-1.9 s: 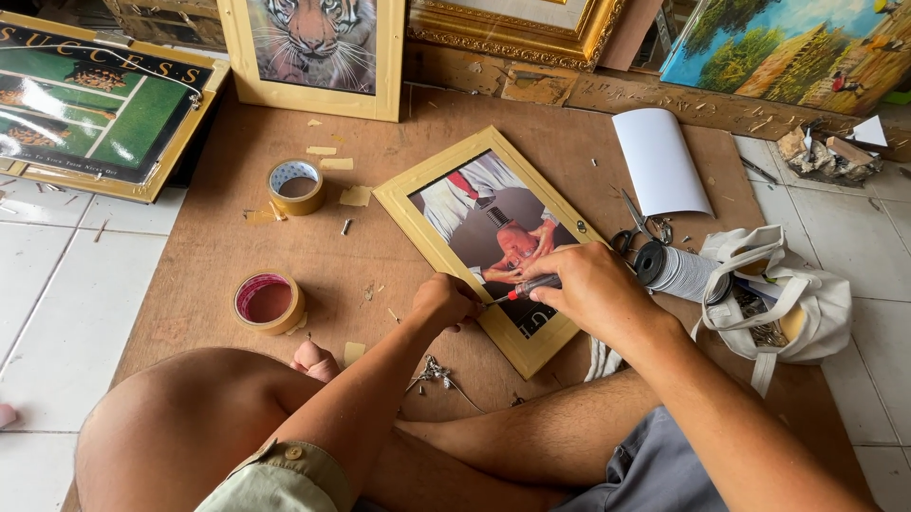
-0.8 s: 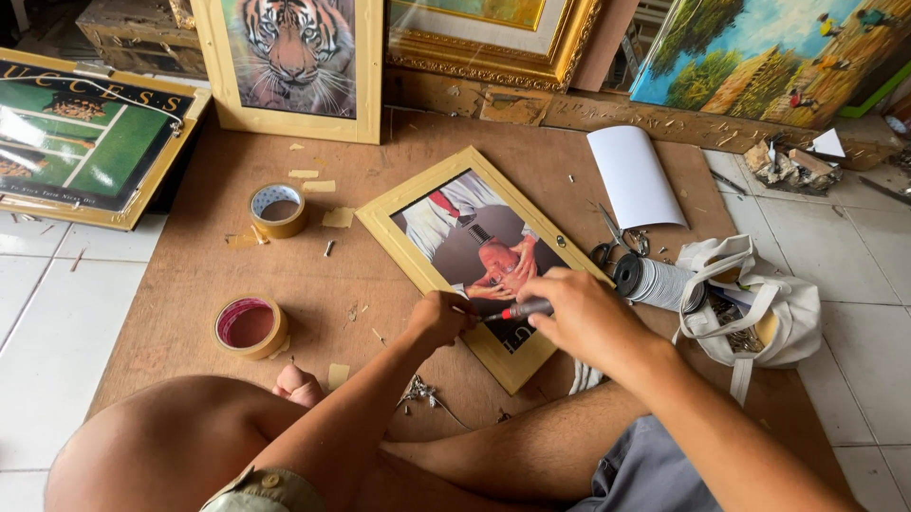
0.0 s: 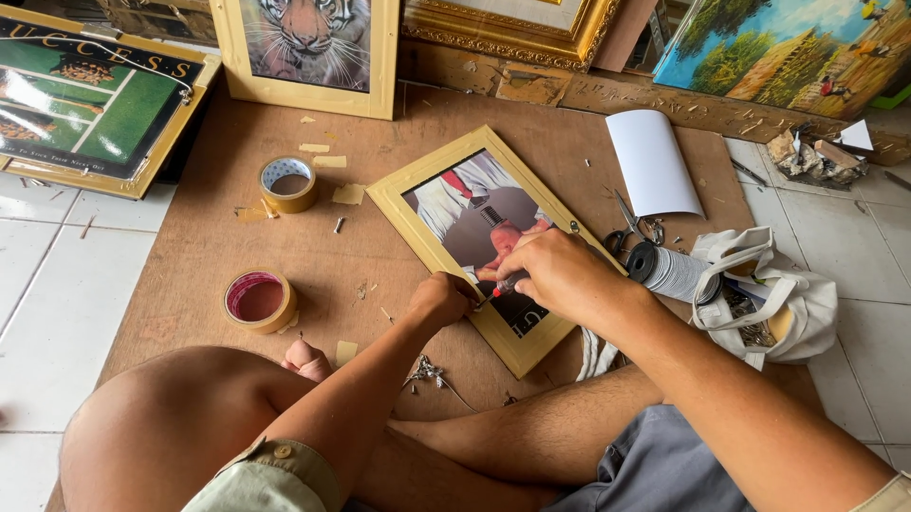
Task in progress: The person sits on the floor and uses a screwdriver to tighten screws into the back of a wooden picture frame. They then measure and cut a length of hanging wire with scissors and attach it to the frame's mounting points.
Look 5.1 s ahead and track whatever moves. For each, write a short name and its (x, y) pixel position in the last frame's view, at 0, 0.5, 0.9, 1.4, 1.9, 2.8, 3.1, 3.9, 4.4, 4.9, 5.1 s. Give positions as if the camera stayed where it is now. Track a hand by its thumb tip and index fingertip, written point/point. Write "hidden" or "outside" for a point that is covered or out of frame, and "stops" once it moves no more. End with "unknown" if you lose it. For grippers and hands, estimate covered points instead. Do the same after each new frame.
red and gray screwdriver: (503, 289) (500, 293) (498, 296) (490, 301) (495, 303) (505, 313) (500, 312) (506, 318) (502, 304) (502, 308) (492, 318)
right hand: (516, 286)/(496, 282) (509, 290)/(492, 287) (513, 294)/(493, 292) (486, 292)/(489, 289) (506, 304)/(494, 300) (527, 333)/(490, 285) (499, 300)/(506, 290) (541, 330)/(508, 326) (507, 300)/(486, 283) (532, 319)/(487, 287) (510, 329)/(492, 329)

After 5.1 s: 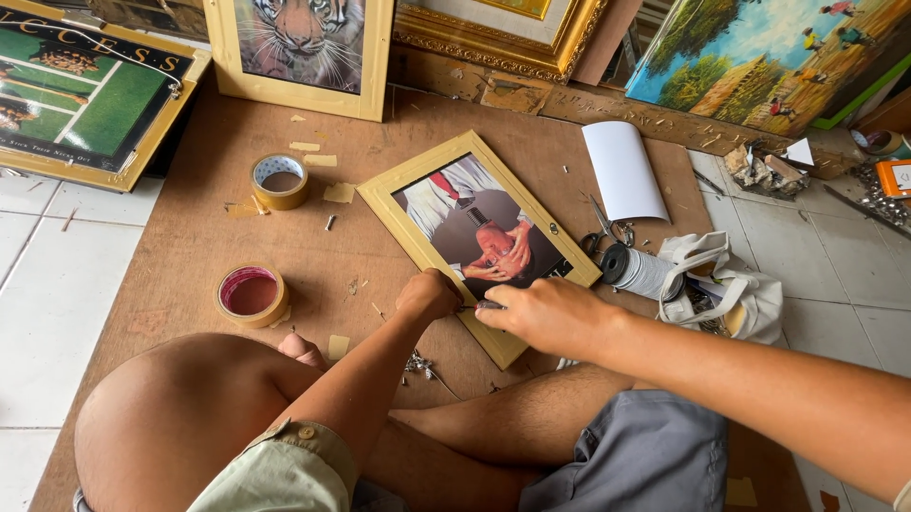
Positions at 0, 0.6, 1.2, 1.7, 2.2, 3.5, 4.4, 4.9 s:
red and gray screwdriver: (485, 306) (490, 295) (496, 309) (490, 304) (498, 310) (496, 287) stops
right hand: (503, 316)/(485, 316) (507, 305)/(490, 306) (505, 325)/(489, 307) (498, 303)/(511, 303) (516, 319)/(497, 320) (521, 284)/(502, 286) stops

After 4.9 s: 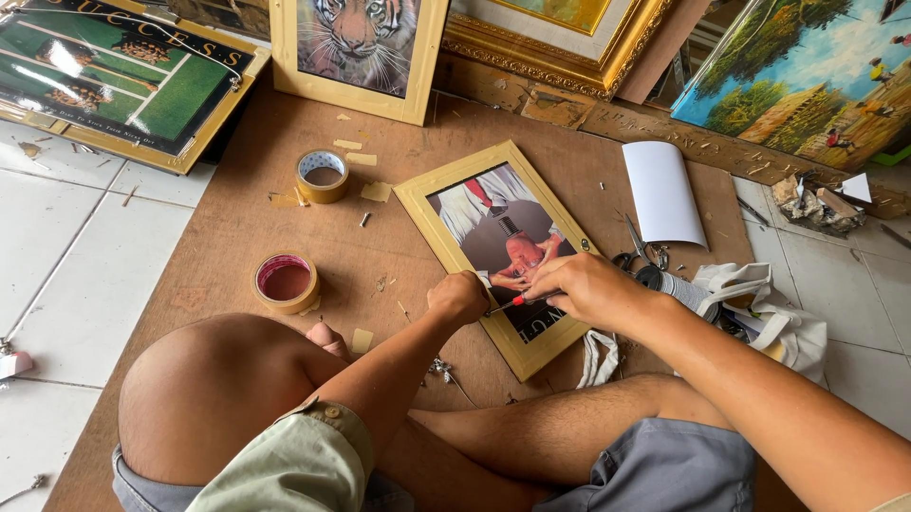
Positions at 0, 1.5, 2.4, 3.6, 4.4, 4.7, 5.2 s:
right hand: (549, 302)/(528, 301) (547, 303)/(528, 295) (527, 305)/(519, 286) (540, 319)/(528, 312) (547, 309)/(537, 297) stops

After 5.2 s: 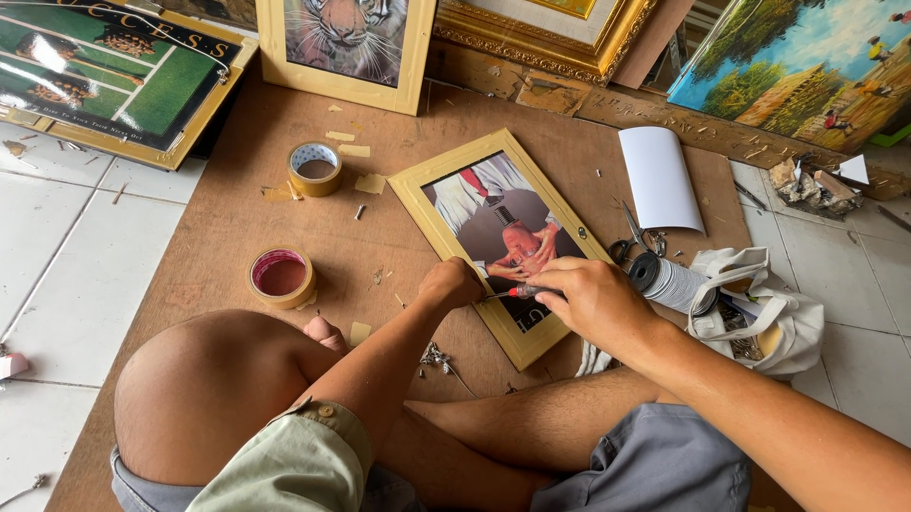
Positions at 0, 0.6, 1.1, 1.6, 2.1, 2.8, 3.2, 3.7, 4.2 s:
red and gray screwdriver: (521, 292) (519, 293) (526, 291) (508, 302) (511, 297) (512, 300) (502, 300) (510, 307) (501, 306)
right hand: (538, 297)/(528, 287) (546, 296)/(524, 289) (554, 296)/(534, 285) (516, 299)/(527, 294) (507, 281)/(507, 278) (517, 295)/(530, 270) (504, 296)/(519, 297) (518, 311)/(512, 296) (526, 321)/(497, 303)

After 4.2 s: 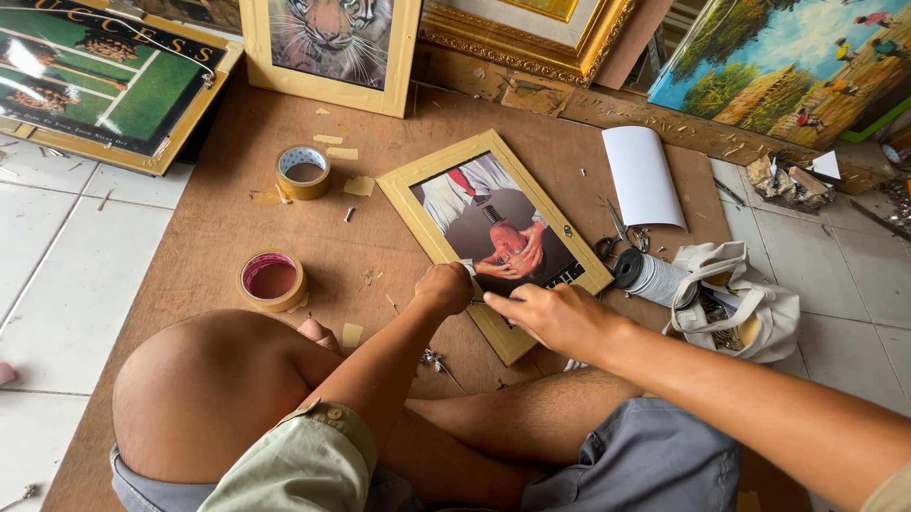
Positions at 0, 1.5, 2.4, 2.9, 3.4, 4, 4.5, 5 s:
red and gray screwdriver: (490, 300) (489, 272) (485, 266) (485, 263) (483, 265) (484, 264) (483, 265) (475, 272)
wooden frame with CHANGE poster: (494, 242) (485, 227) stops
left hand: (469, 287)/(455, 286) (453, 294)/(437, 281) (455, 294)/(439, 278) (457, 297)/(434, 274) (456, 296)/(434, 272) (458, 298)/(435, 271) (457, 301)/(433, 272) (450, 289)/(433, 270)
right hand: (514, 314)/(485, 297) (522, 278)/(492, 276) (489, 260)/(490, 261) (495, 247)/(496, 247) (497, 260)/(491, 252) (492, 250)/(494, 244) (491, 252)/(489, 248) (476, 275)/(472, 255)

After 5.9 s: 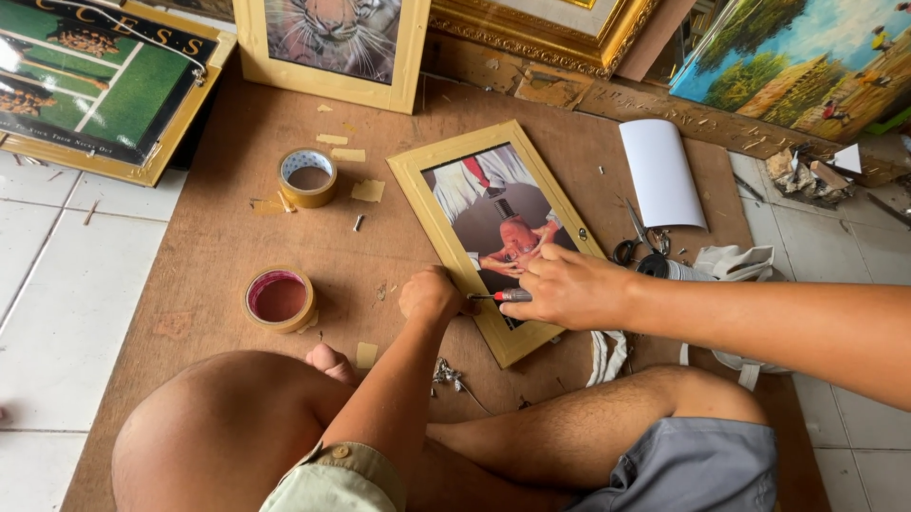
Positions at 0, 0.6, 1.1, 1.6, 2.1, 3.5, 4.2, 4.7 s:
red and gray screwdriver: (507, 296) (501, 296) (492, 296) (501, 293) (499, 287) (621, 206) (590, 228) (601, 250)
wooden frame with CHANGE poster: (501, 239) (501, 238) (501, 239) (500, 237) (501, 236) (515, 219) (512, 208) (518, 214)
left hand: (469, 311)/(445, 287) (453, 296)/(445, 290) (445, 287)/(445, 289) (446, 287)/(446, 290) (448, 290)/(449, 288) (466, 281)/(468, 275) (437, 255)/(417, 227) (433, 246)/(410, 219)
right hand: (533, 300)/(506, 305) (525, 296)/(495, 306) (521, 285)/(488, 297) (518, 291)/(496, 303) (517, 280)/(492, 295) (598, 233)/(599, 230) (583, 250)/(579, 260) (595, 270)/(592, 275)

